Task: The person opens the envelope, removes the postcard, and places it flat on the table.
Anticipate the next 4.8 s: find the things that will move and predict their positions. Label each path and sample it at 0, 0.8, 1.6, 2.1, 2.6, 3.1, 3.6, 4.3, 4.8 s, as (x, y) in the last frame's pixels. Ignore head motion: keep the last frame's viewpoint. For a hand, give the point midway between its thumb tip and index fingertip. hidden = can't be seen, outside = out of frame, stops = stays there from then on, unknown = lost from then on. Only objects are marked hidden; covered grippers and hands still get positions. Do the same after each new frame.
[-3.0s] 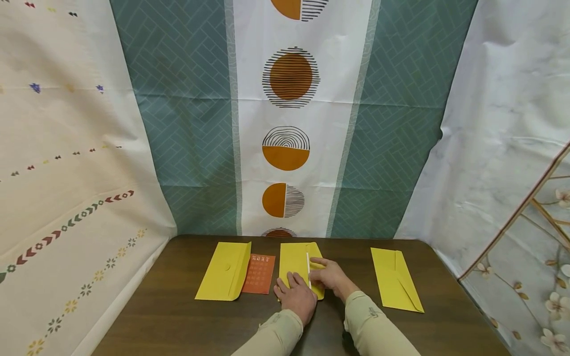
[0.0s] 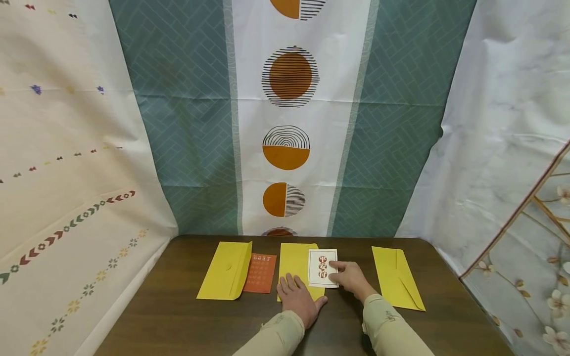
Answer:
white postcard with red design: (323, 268) (338, 271) (330, 273) stops
yellow envelope: (396, 278) (396, 278) (396, 278) (396, 278) (396, 278) (396, 278) (395, 279) (392, 277) (380, 274)
left hand: (308, 288) (309, 289) (308, 288) (310, 290) (312, 284) (331, 291) (367, 311) (379, 320) (379, 322)
right hand: (327, 271) (343, 275) (332, 277) (334, 274) (359, 268) (400, 270) (404, 273) (398, 274) (386, 274)

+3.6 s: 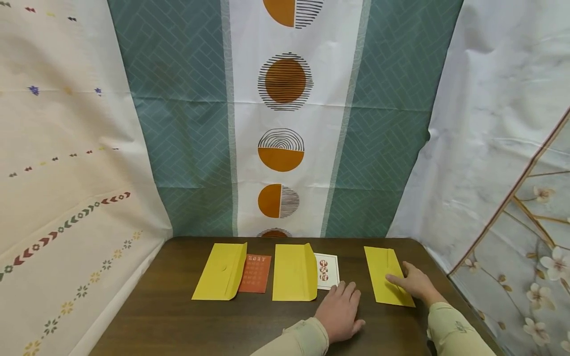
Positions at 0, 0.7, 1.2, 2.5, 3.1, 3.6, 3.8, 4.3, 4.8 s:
yellow envelope: (387, 275) (384, 274) (372, 271) (361, 273) (362, 273) (362, 273) (362, 272) (367, 273) (367, 273)
left hand: (360, 308) (371, 316) stops
right hand: (395, 271) (389, 272) (377, 273) (366, 276) (372, 274) (376, 272) (378, 272) (391, 279) (388, 282)

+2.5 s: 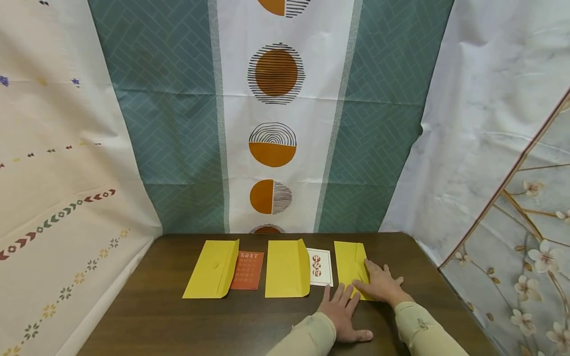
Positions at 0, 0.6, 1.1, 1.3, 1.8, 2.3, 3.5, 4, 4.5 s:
right hand: (358, 271) (364, 269) (369, 267) (370, 267) (383, 273) (380, 277) (362, 252) (366, 268) (369, 275)

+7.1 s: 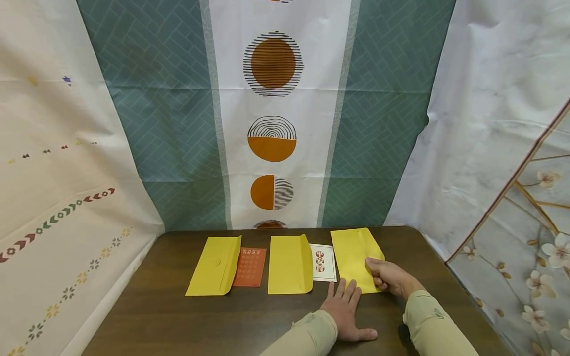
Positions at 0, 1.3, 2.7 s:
blue postcard with white lettering: hidden (366, 249) (391, 259)
right hand: (364, 267) (362, 266) (411, 260)

